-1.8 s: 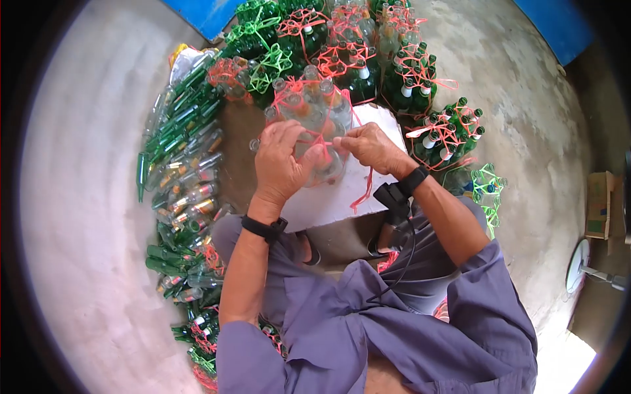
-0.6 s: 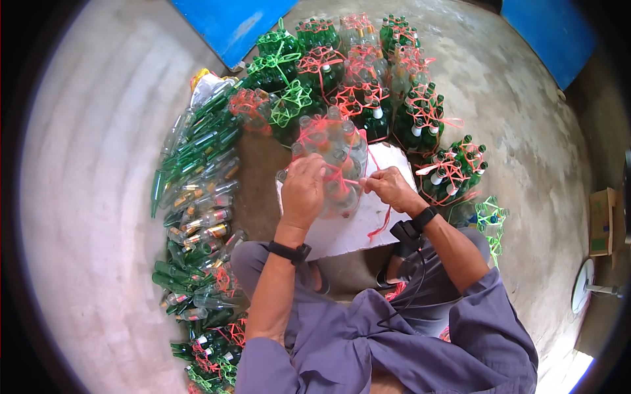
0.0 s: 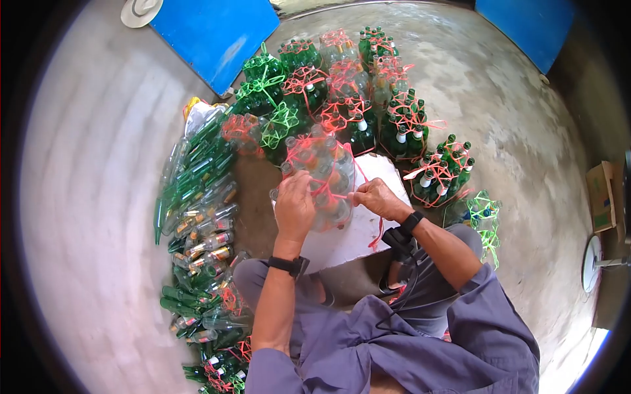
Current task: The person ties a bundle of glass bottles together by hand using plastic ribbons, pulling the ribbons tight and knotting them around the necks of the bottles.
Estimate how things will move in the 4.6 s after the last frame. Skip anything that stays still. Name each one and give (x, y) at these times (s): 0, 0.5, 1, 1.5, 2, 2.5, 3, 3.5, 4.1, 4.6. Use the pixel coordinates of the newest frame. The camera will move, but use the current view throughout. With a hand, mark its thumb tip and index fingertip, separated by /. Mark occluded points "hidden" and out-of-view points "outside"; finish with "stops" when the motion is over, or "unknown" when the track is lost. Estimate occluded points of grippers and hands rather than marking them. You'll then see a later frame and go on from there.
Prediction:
bundle of clear glass bottles: (320, 175) (320, 177) (317, 178) (317, 178) (316, 179) (315, 178) (310, 180) (307, 176) (313, 172) (316, 172)
red plastic ribbon: (340, 196) (343, 191) (342, 185) (340, 184) (343, 187) (341, 176) (317, 172) (326, 165) (336, 169) (337, 170)
left hand: (308, 186)/(311, 178) (307, 186)/(310, 178) (310, 189)/(310, 178) (309, 188)/(310, 179) (309, 189)/(311, 178) (314, 190)/(311, 177) (313, 189)/(310, 177) (312, 190)/(311, 179) (321, 188)/(313, 179) (332, 194)/(314, 176)
right hand: (351, 195)/(357, 204) (354, 189)/(361, 195) (351, 184)/(361, 186) (352, 183)/(363, 186) (355, 185)/(365, 189) (353, 170)/(369, 172) (316, 163)/(317, 161) (328, 157)/(340, 155) (340, 166)/(342, 170) (340, 166)/(340, 170)

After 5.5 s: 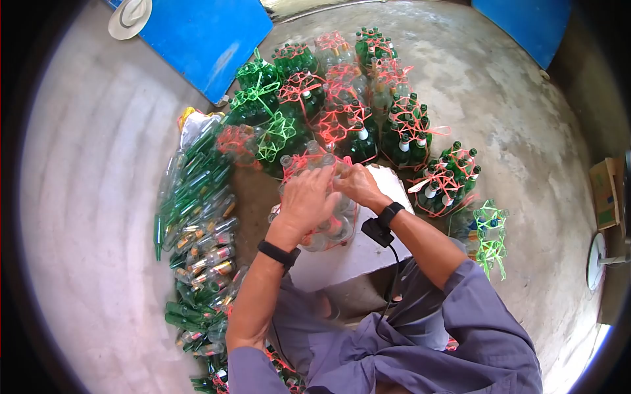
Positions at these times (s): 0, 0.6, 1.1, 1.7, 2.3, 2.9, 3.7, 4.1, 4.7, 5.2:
bundle of clear glass bottles: (320, 197) (317, 199) (313, 198) (313, 197) (318, 198) (318, 193) (317, 190) (317, 194) (318, 206) (315, 213)
red plastic ribbon: (335, 175) (322, 187) (314, 180) (316, 173) (322, 176) (331, 182) (337, 190) (341, 193) (338, 221) (333, 230)
left hand: (338, 196)/(331, 169) (299, 194)/(303, 187) (289, 178)/(291, 173) (290, 163)/(297, 161) (297, 177)/(298, 171) (336, 207)/(325, 181) (329, 222)/(333, 192) (321, 230)/(330, 200) (299, 244)/(321, 229) (293, 246)/(317, 238)
right hand: (333, 184)/(343, 188) (334, 182)/(337, 191) (333, 181)/(333, 190) (333, 181)/(330, 189) (337, 184)/(341, 193) (338, 185)/(344, 191) (346, 190)/(352, 197) (352, 193)/(360, 199) (348, 230)/(361, 235) (343, 236)/(352, 242)

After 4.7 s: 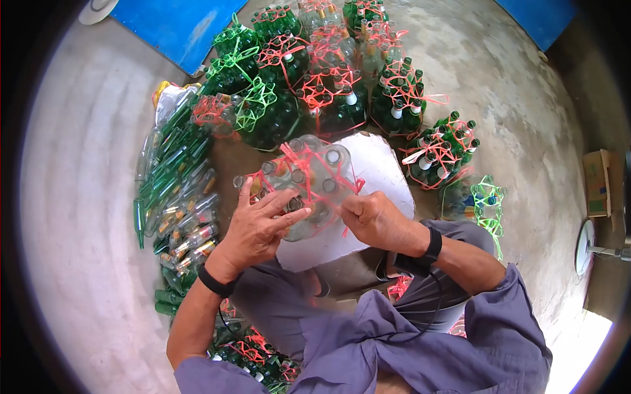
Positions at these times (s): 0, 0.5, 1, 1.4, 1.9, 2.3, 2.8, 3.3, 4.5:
bundle of clear glass bottles: (304, 184) (300, 192) (296, 198) (322, 189) (336, 185) (345, 193) (334, 202) (337, 202) (341, 196)
red plastic ribbon: (328, 202) (322, 213) (318, 211) (312, 203) (305, 185) (320, 189) (308, 185) (311, 187) (310, 193)
left hand: (283, 228)/(308, 212) (277, 231)/(304, 222) (321, 217)/(321, 199) (313, 212)/(319, 202) (304, 202)/(312, 195) (312, 196)/(318, 197) (309, 190)/(309, 191) (315, 191)/(315, 190) (317, 192)/(319, 190)
right hand: (340, 213)/(354, 217) (334, 220)/(345, 226) (325, 218)/(319, 217) (323, 212)/(326, 214) (317, 209)/(323, 210) (332, 235)/(338, 230) (408, 308)/(409, 299) (442, 274)/(441, 273) (437, 312)/(436, 310)

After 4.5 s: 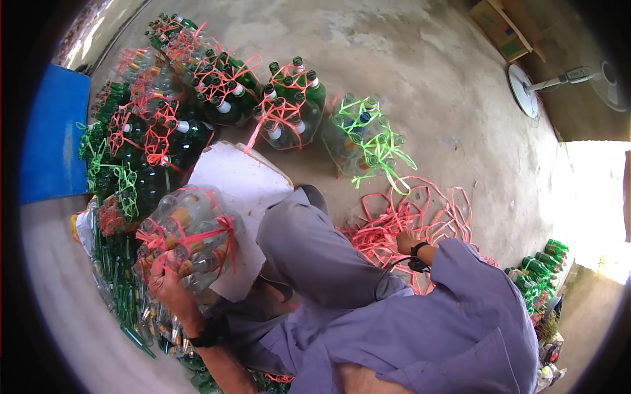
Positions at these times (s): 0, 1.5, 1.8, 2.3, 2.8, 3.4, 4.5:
bundle of clear glass bottles: (189, 239) (180, 229) (180, 223) (180, 221) (180, 221) (180, 221) (179, 233)
red plastic ribbon: (165, 258) (166, 273) (167, 276) (166, 277) (168, 283) (167, 285) (168, 273)
right hand: (400, 245)/(399, 243) (333, 191)/(334, 187) (333, 187)/(334, 184) (331, 183)/(332, 178) (333, 186)/(334, 180) (328, 188)/(328, 176) (338, 223)/(343, 221)

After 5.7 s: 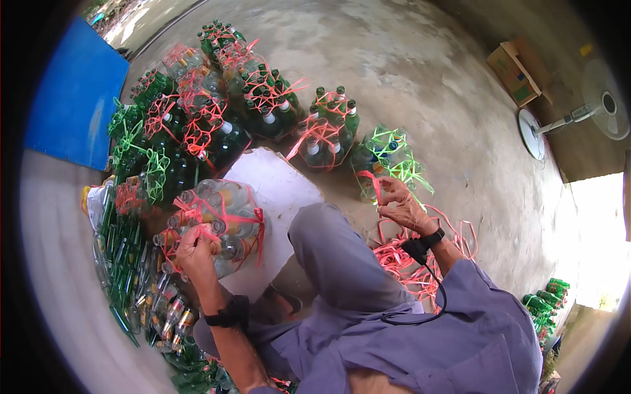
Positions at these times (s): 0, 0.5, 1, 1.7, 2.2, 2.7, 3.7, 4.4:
bundle of clear glass bottles: (214, 226) (210, 229) (211, 233) (209, 239) (202, 244) (194, 243) (189, 245) (182, 251)
red plastic ribbon: (204, 231) (203, 230) (196, 220) (193, 217) (196, 218) (197, 220) (189, 202) (191, 208)
red plastic ribbon: (375, 185) (365, 186) (387, 186) (335, 165) (241, 231) (237, 248) (234, 234) (219, 224)
right hand: (380, 211)/(381, 208) (376, 173)/(374, 182) (403, 135)/(397, 138) (330, 93)/(313, 92) (196, 208)/(196, 213) (200, 238)/(197, 234) (183, 206)/(192, 216) (198, 159)/(189, 182)

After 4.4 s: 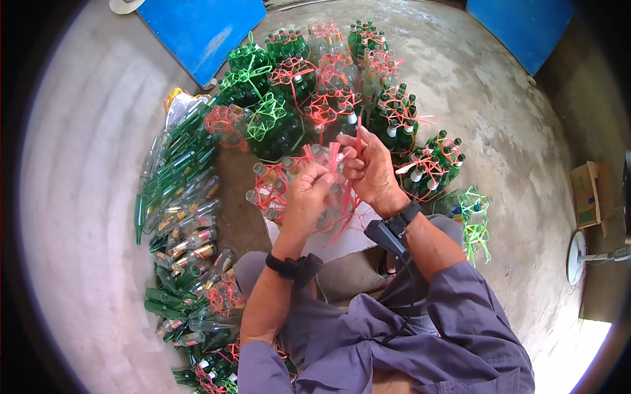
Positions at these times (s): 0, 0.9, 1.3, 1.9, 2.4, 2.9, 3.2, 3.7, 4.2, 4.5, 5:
red plastic ribbon: (333, 160) (346, 173) (344, 177) (345, 179) (345, 177) (343, 177) (334, 174) (348, 178) (352, 173) (340, 170) (347, 175)
red plastic ribbon: (349, 187) (358, 175) (382, 173) (386, 174) (391, 177) (393, 182) (399, 180) (444, 191) (360, 211) (347, 202) (371, 181)
left hand: (329, 172)/(334, 178) (339, 187)/(338, 193) (336, 187)/(335, 194) (339, 188)/(340, 197) (337, 187)/(337, 194) (335, 188)/(336, 196) (328, 186)/(331, 194) (335, 187)/(337, 191) (342, 182)/(348, 188) (344, 179)/(351, 185) (338, 181)/(339, 189)
right hand: (362, 127)/(341, 140) (409, 108)/(392, 125) (448, 116)/(430, 121) (454, 116)/(437, 118) (475, 120)/(453, 120) (474, 122)/(454, 127) (489, 123)/(465, 128) (466, 126)/(446, 143) (387, 136)/(365, 160) (378, 131)/(351, 152) (426, 126)/(403, 136)

